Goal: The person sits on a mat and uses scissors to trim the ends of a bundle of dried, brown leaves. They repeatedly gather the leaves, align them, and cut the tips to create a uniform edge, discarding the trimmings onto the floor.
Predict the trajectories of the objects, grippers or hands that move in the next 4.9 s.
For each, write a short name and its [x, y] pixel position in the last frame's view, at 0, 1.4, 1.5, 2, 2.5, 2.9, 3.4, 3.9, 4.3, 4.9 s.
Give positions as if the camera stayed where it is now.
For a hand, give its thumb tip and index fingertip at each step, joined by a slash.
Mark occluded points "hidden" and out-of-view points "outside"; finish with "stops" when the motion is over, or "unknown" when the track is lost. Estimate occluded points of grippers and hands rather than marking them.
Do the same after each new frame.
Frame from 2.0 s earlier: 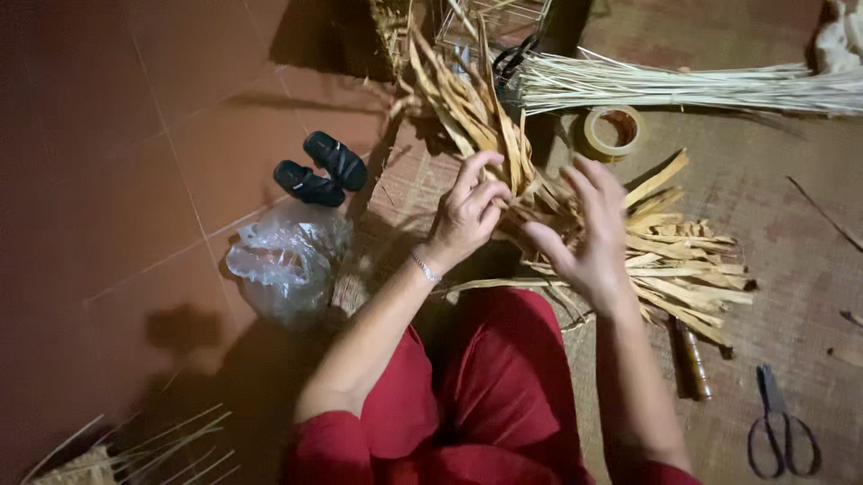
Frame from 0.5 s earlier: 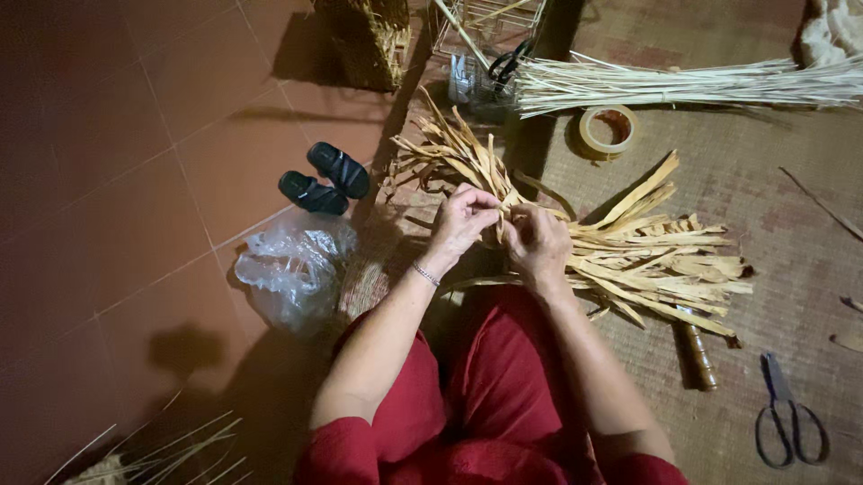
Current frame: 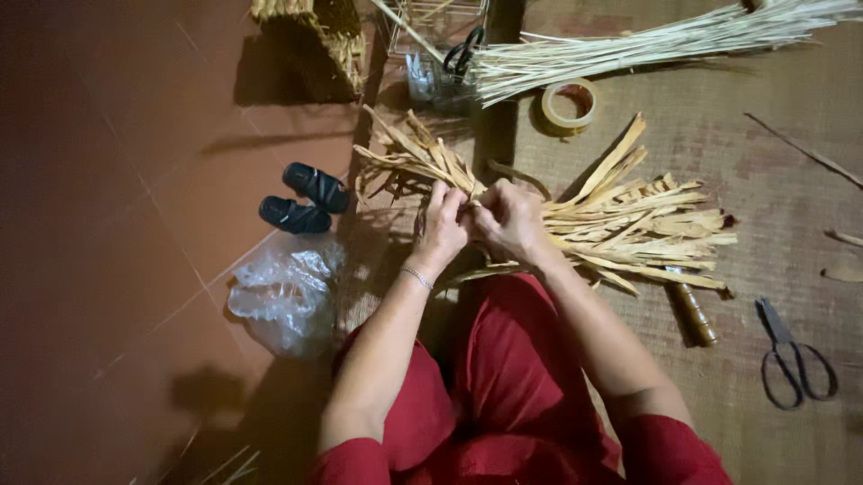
large bundle of dried brown leaves: [553, 218] [585, 237] [569, 232] [528, 224] [541, 229] [543, 227] [533, 232] stops
small handful of dried leaves: hidden hidden hidden hidden hidden hidden hidden hidden [671, 231] [690, 309]
dried leaf tie strip: [472, 198] [474, 204] [472, 208] [415, 165] [405, 179] [372, 166] [315, 158] hidden hidden hidden
left hand: [467, 211]/[465, 200] [482, 208]/[482, 205] [463, 203]/[460, 197] [441, 214]/[431, 187] [402, 183]/[390, 198] [365, 176]/[365, 192] [322, 176]/[322, 196] [359, 213]/[333, 178] [448, 202]/[439, 192] [554, 241]/[552, 235]
right hand: [482, 207]/[491, 204] [476, 220]/[496, 205] [467, 222]/[484, 206] [443, 220]/[447, 204] [442, 228]/[448, 223] [462, 216]/[465, 214] [603, 253]/[591, 269] [625, 234]/[618, 251] [719, 198]/[721, 211] [774, 257]/[743, 268]

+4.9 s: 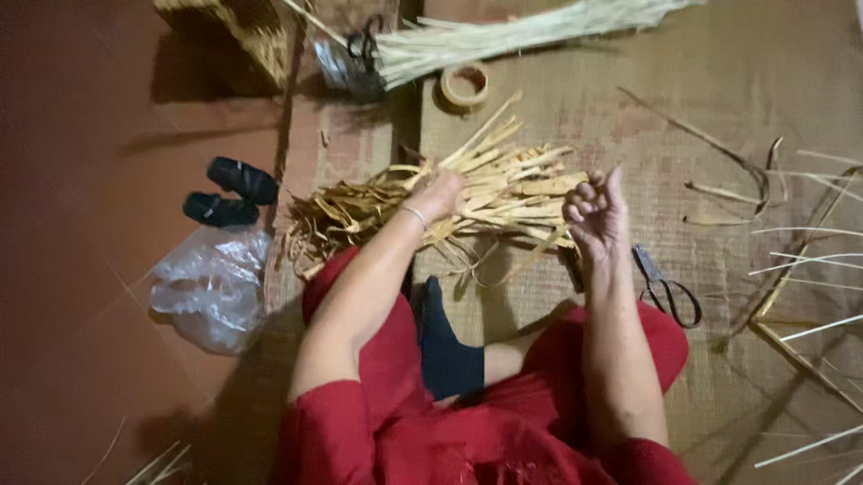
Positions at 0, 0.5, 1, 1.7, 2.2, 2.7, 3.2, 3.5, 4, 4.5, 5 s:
small handful of dried leaves: [566, 229] [550, 235] [558, 223] [544, 214] [537, 230] [547, 227] [559, 198] [557, 210] [533, 192] [511, 155] [502, 155]
left hand: [457, 194]/[456, 191] [485, 188]/[480, 188] [520, 205]/[527, 199] [524, 190]/[521, 185] [530, 187]/[530, 183] [465, 156]/[459, 149] [505, 206]/[502, 210] [540, 232]/[538, 194] [542, 203]/[545, 209] [521, 145]/[525, 157] [511, 155]/[510, 168]
right hand: [618, 172]/[598, 185] [574, 190]/[556, 193] [571, 193]/[564, 199] [544, 199]/[538, 202] [562, 199]/[551, 198] [572, 196]/[559, 202] [594, 190]/[583, 179] [569, 197]/[554, 184] [603, 220]/[613, 201] [653, 290]/[675, 280] [624, 268]/[631, 261]

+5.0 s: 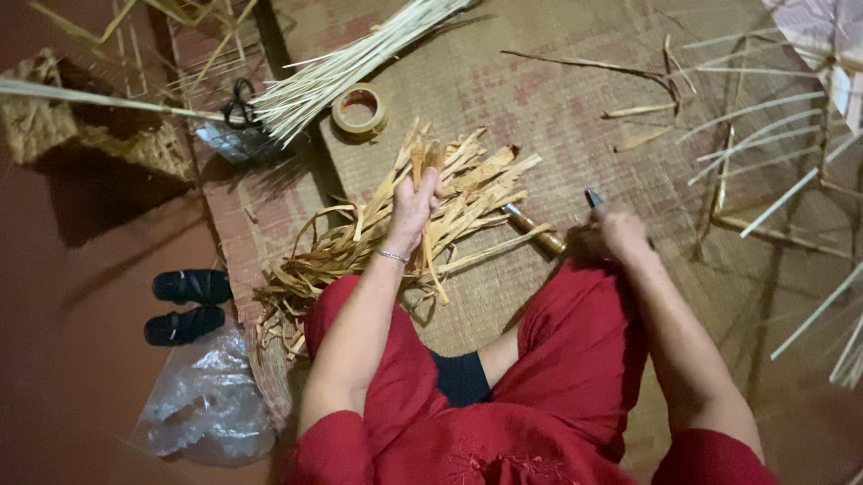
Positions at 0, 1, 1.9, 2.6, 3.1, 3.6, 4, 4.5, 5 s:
black metal scissors: [597, 205] [597, 205] [597, 205] [597, 205] [640, 193] [637, 212] [629, 216] [620, 176] [520, 216]
knife with a shiny brown handle: [535, 232] [355, 73] [219, 115] hidden hidden hidden hidden hidden hidden
small handful of dried leaves: [425, 175] [389, 193] [387, 249] [387, 195] [429, 206] [488, 192] [478, 190] [460, 184] [457, 186]
left hand: [433, 172]/[438, 183] [388, 177]/[399, 185] [368, 194]/[371, 179] [379, 166]/[402, 175] [426, 189]/[439, 175] [508, 192]/[507, 184] [501, 189]/[500, 190] [486, 174]/[482, 172] [484, 179]/[479, 182]
right hand: [588, 227]/[592, 217] [421, 58]/[427, 27] [219, 102]/[194, 95] [466, 85]/[463, 78] [649, 198]/[654, 186] [639, 227]/[655, 206] [619, 231]/[646, 211] [597, 182]/[626, 165] [519, 220]/[493, 198]

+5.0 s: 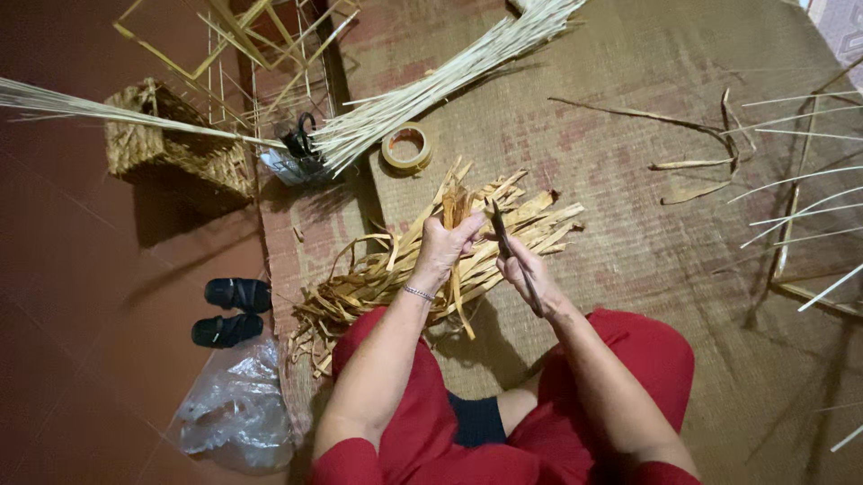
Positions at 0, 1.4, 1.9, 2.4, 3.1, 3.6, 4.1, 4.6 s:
black metal scissors: [511, 253] [567, 228] [527, 256] [522, 252] [519, 253] [533, 241] [548, 237] [557, 232]
small handful of dried leaves: [456, 220] [486, 233] [467, 225] [468, 226] [465, 224] [468, 225] [499, 236] [494, 238]
left hand: [480, 216]/[478, 218] [504, 239]/[505, 235] [487, 229]/[484, 227] [491, 232]/[486, 227] [486, 230]/[482, 226] [489, 230]/[485, 226] [496, 248]/[500, 230] [509, 247]/[506, 232]
right hand: [507, 257]/[489, 234] [539, 223]/[547, 209] [514, 247]/[506, 240] [513, 243]/[507, 252] [511, 247]/[505, 242] [525, 235]/[510, 239] [514, 244]/[526, 227] [527, 235]/[537, 216]

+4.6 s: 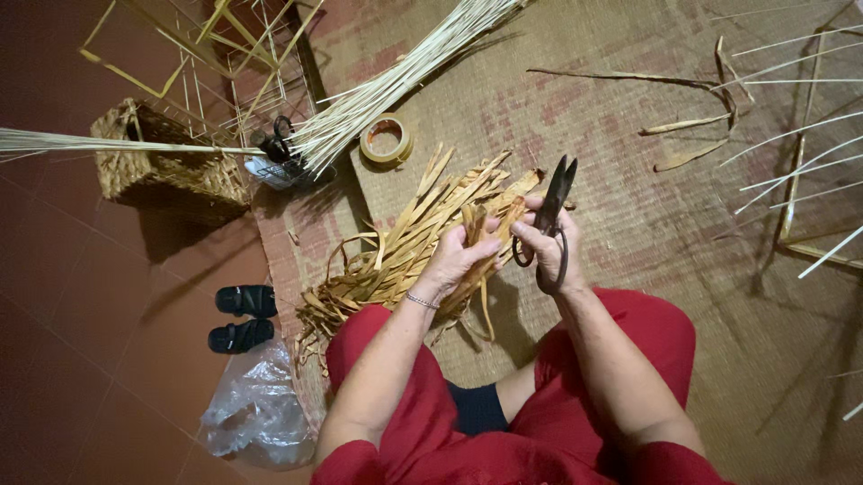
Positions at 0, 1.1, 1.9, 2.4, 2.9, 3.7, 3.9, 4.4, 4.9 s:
black metal scissors: [547, 220] [515, 242] [529, 233] [528, 229] [513, 249] [507, 248] [523, 239] [560, 225] [530, 240]
small handful of dried leaves: [483, 232] [449, 224] [482, 226] [467, 224] [454, 214] [455, 213] [457, 216] [473, 227] [460, 214]
left hand: [498, 240]/[496, 223] [473, 223]/[470, 220] [491, 241]/[491, 225] [485, 233]/[484, 229] [474, 225]/[473, 216] [473, 223]/[472, 221] [475, 223]/[474, 223] [474, 239]/[474, 222] [480, 220]/[478, 225]
right hand: [517, 226]/[527, 204] [508, 239]/[504, 242] [505, 233]/[507, 227] [505, 230]/[505, 230] [501, 244]/[497, 242] [501, 242]/[492, 250] [527, 222]/[516, 214] [540, 221]/[548, 215] [524, 235]/[513, 239]

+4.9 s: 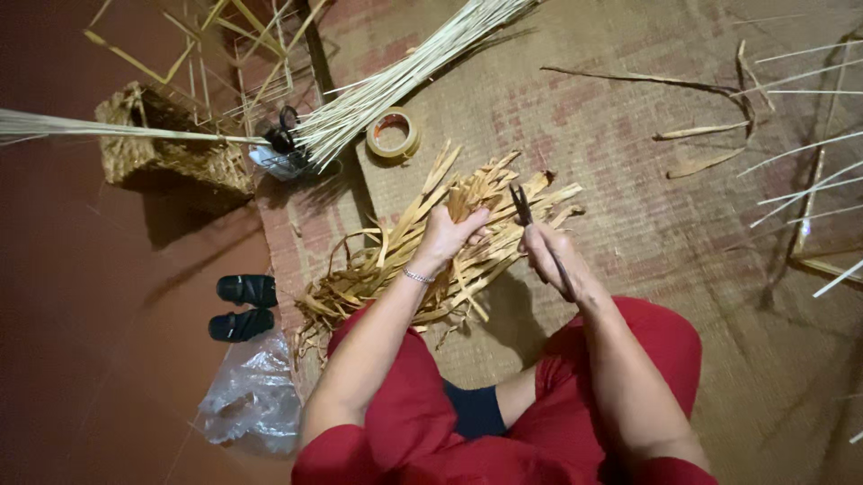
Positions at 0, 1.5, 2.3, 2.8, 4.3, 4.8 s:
black metal scissors: [537, 236] [552, 226] [537, 237] [532, 236] [542, 226] [531, 222]
small handful of dried leaves: [465, 206] [404, 188] [441, 179] [442, 168] [430, 156] [447, 157]
left hand: [485, 213]/[484, 218] [422, 184]/[426, 199] [452, 188]/[441, 187] [449, 182]/[439, 160] [438, 160]/[432, 159] [457, 156]/[448, 156]
right hand: [530, 230]/[519, 234] [547, 217]/[531, 218] [527, 227]/[519, 227] [523, 229]/[516, 230] [533, 216]/[526, 217] [517, 227]/[525, 216]

